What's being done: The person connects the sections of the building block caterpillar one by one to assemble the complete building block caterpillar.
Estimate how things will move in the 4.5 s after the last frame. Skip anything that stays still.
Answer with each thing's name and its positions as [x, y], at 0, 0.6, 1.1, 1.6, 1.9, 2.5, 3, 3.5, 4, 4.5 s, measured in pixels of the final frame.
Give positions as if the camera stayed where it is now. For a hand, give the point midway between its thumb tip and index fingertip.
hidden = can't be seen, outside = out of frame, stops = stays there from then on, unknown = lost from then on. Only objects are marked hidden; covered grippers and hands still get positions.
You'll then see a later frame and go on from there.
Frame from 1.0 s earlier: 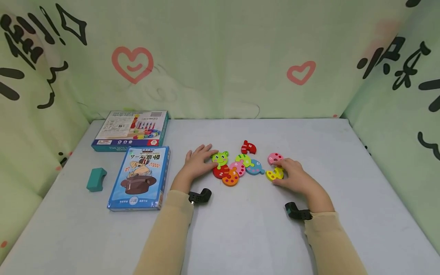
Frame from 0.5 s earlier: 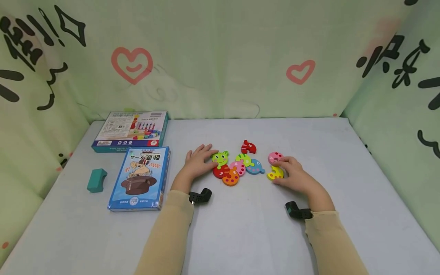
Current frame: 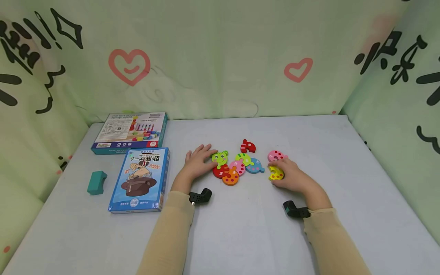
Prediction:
yellow caterpillar block: [276, 173] [266, 169] stops
red caterpillar block: [248, 147] [248, 147] [248, 147] [248, 147] [248, 147] [248, 147] [248, 146] [249, 146] [256, 149] [260, 159]
right hand: [274, 171] [265, 168] [265, 169] [264, 169] [264, 170] [257, 148] [253, 145] [252, 144] [257, 146] [261, 158]

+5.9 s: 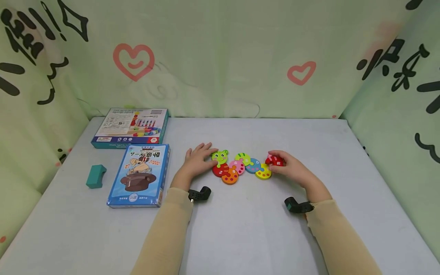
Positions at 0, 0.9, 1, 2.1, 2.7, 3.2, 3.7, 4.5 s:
right hand: [273, 159] [271, 160] [271, 160] [272, 162] [272, 162] [272, 162] [273, 161] [309, 158]

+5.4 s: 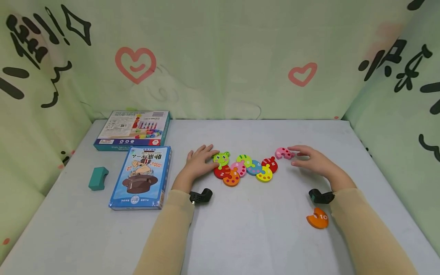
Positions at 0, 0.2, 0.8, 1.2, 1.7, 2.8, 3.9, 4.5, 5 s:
pink caterpillar block: [283, 154] [283, 153] [284, 154] [284, 154] [283, 156] [275, 156] stops
right hand: [294, 155] [292, 154] [290, 155] [287, 153] [285, 156] [276, 156] [296, 161] [316, 213] [313, 218]

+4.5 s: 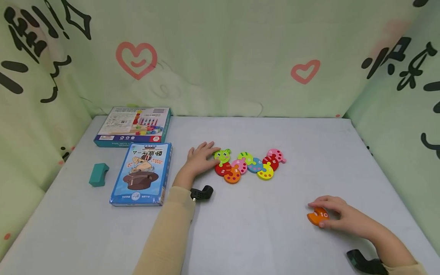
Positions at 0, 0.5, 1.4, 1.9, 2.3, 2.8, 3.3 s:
orange caterpillar tail block: [318, 218] [318, 217] [307, 175] [290, 160] [286, 161] [287, 161] hidden
right hand: [317, 211] [314, 216] [305, 173] [289, 159] stops

